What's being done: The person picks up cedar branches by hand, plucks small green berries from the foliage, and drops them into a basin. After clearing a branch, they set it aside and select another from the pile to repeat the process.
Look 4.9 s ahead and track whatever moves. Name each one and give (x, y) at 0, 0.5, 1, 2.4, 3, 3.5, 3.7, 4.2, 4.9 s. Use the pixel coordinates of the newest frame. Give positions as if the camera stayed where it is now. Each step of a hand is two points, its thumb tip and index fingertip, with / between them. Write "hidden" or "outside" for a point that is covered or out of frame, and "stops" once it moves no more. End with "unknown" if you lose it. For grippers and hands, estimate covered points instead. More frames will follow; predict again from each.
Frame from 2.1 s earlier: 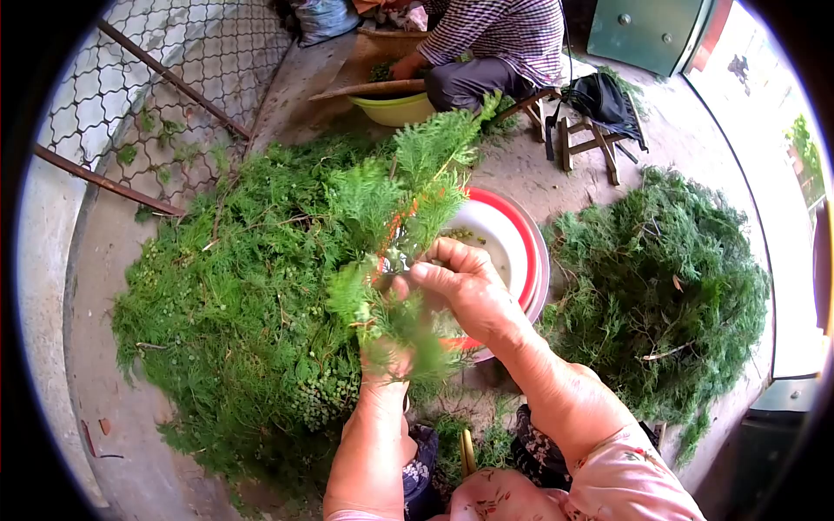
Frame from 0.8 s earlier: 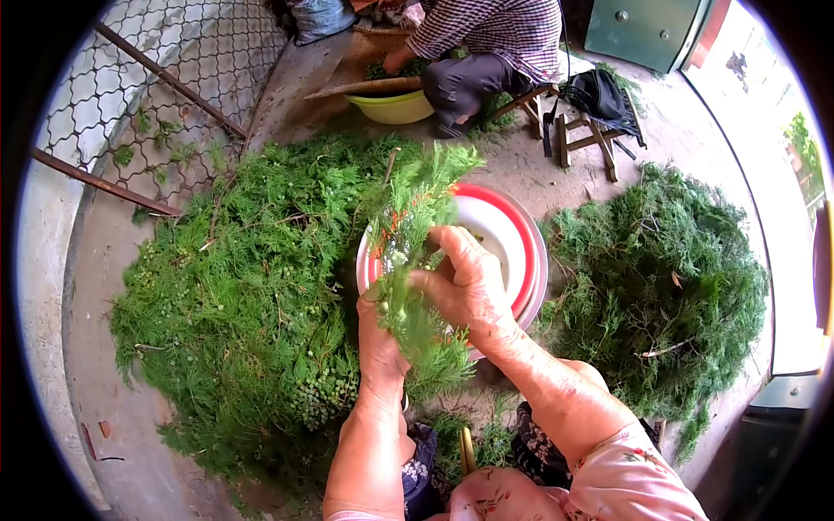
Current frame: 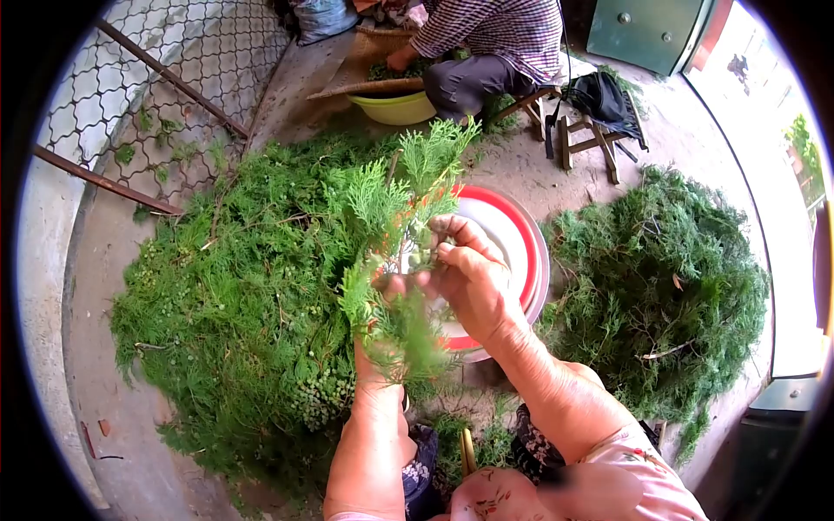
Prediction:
green cedar branch: (399, 241) (411, 254) (413, 251) (399, 244) (427, 252) (411, 245) (429, 252) (407, 230) (419, 227)
left hand: (394, 272)/(409, 270) (409, 287)/(426, 283) (386, 276)/(411, 270) (391, 270)/(414, 276) (413, 277)/(420, 274) (401, 273)/(413, 270) (412, 271)/(416, 267) (414, 273)/(407, 256) (418, 278)/(415, 253)
right hand: (443, 237)/(433, 223) (451, 235)/(441, 241) (459, 231)/(453, 235) (469, 227)/(467, 214) (436, 255)/(435, 236) (471, 228)/(465, 221) (467, 248)/(463, 230) (493, 225)/(488, 211) (450, 261)/(449, 247)

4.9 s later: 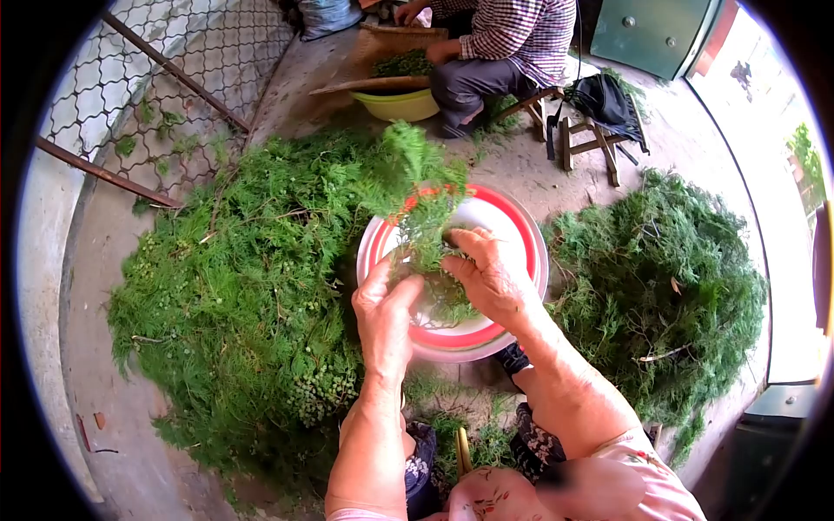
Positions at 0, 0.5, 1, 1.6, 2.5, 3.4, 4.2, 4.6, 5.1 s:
green cedar branch: (420, 224) (435, 230) (426, 239) (413, 254) (420, 252) (407, 259) (406, 255) (411, 260) (401, 266)
left hand: (418, 275)/(416, 250) (429, 276)/(423, 249) (421, 272)/(415, 248) (408, 270)/(400, 246) (418, 272)/(415, 249) (412, 270)/(398, 256) (420, 276)/(406, 254) (431, 287)/(414, 259) (395, 278)/(380, 264)
right hand: (450, 258)/(449, 245) (453, 248)/(446, 243) (440, 269)/(432, 263) (468, 238)/(465, 233) (436, 269)/(430, 271) (478, 254)/(469, 239) (419, 272)/(443, 258) (430, 242)/(454, 261) (458, 231)/(461, 228)

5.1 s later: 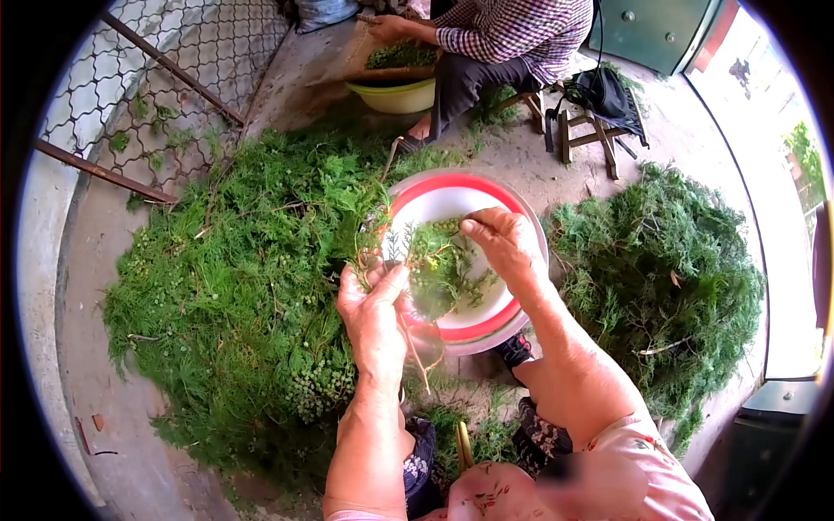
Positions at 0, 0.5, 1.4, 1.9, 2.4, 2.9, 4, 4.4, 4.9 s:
green cedar branch: (404, 258) (405, 247) (400, 254) (404, 263) (409, 266) (417, 264) (408, 291) (393, 248) (464, 253)
left hand: (399, 270)/(383, 255) (419, 271)/(400, 251) (427, 289)/(412, 275) (421, 299)/(409, 285) (434, 305)/(426, 296) (442, 314)/(433, 303) (405, 326)/(389, 314) (419, 315)/(392, 285) (449, 327)/(439, 290)
right hand: (462, 222)/(464, 219) (425, 263)/(444, 241) (435, 239)/(450, 249) (431, 239)/(434, 248) (434, 243)/(450, 248) (447, 235)/(452, 237) (484, 219)/(489, 224) (485, 225)/(483, 219) (479, 219)/(471, 214)

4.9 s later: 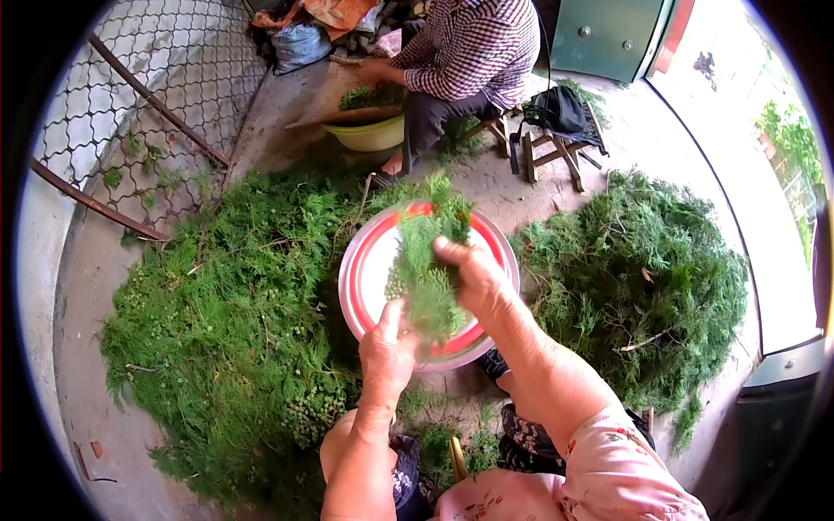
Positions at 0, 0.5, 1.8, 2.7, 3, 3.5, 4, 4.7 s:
green cedar branch: (427, 267) (346, 282) hidden hidden hidden hidden hidden hidden
left hand: (419, 332)/(408, 300) (357, 302)/(348, 288) (305, 346)/(313, 339) outside/(265, 513) outside/(268, 517) outside outside (339, 486)/(336, 485)
right hand: (438, 236)/(431, 233) (451, 238)/(446, 250) (610, 288)/(608, 280) (462, 374)/(460, 361) (460, 372)/(458, 359) (447, 386)/(443, 371) (383, 421)/(378, 412) (325, 468)/(313, 459)

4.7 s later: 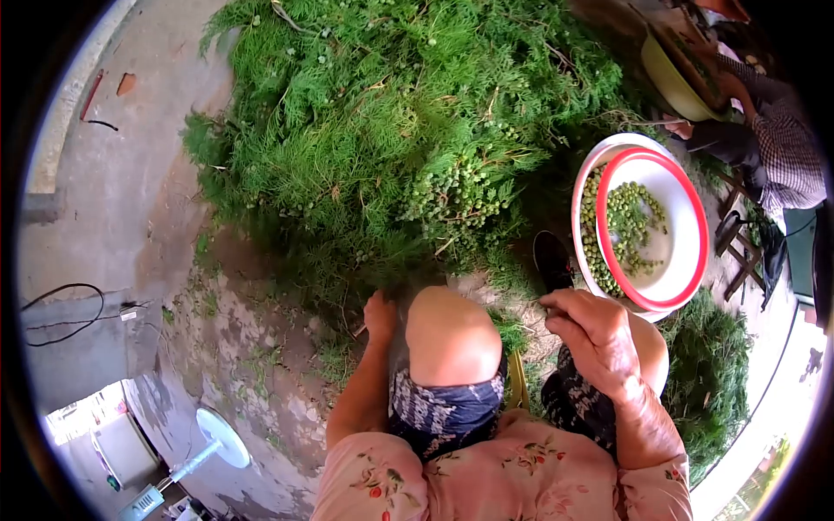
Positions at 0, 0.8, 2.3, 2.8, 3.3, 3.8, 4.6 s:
green cedar branch: (365, 267) (352, 271) (592, 113) (622, 134) (574, 128) (596, 131) (599, 127)
left hand: (390, 301)/(385, 297) (360, 291)/(343, 283) (584, 134)/(578, 127) (544, 122)/(520, 104) (606, 161)/(598, 166) (597, 169)/(588, 168) (619, 168)/(619, 151)
right hand: (552, 324)/(552, 302) (528, 309)/(526, 288) (634, 149)/(621, 135) (642, 136)/(639, 143) (576, 181)/(576, 198) (612, 164)/(631, 120) (651, 133)/(625, 117)

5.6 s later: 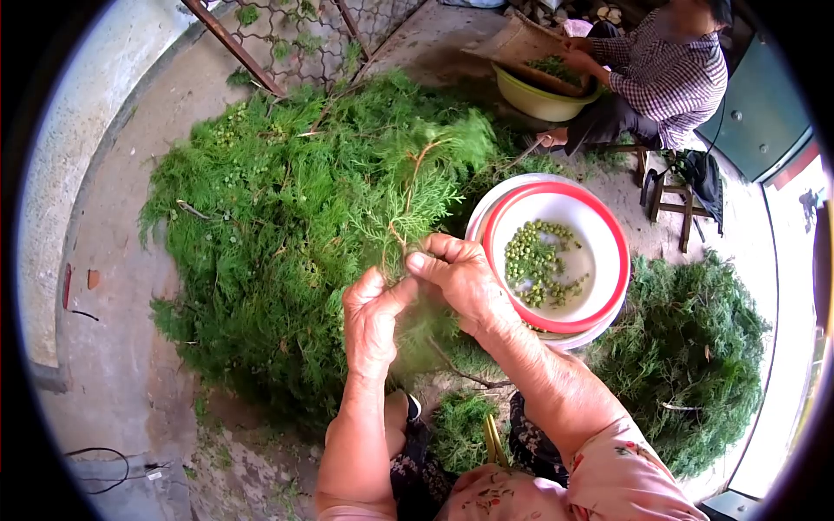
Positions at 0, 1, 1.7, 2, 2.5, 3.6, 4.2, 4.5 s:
green cedar branch: (404, 247) (403, 240) (399, 244) (384, 248) (378, 245) (350, 254) (320, 275) (299, 286)
left hand: (416, 279)/(413, 259) (407, 275)/(406, 266) (413, 270)/(407, 264) (405, 270)/(397, 275) (386, 262)/(382, 289) (337, 242)/(344, 261) (300, 251)/(303, 268) (272, 258)/(278, 280)
right hand: (410, 255)/(408, 261) (410, 287)/(417, 262) (413, 288)/(425, 283) (409, 292)/(420, 288) (405, 307)/(408, 303) (414, 273)/(405, 274) (562, 217)/(562, 211) (590, 215)/(581, 205)

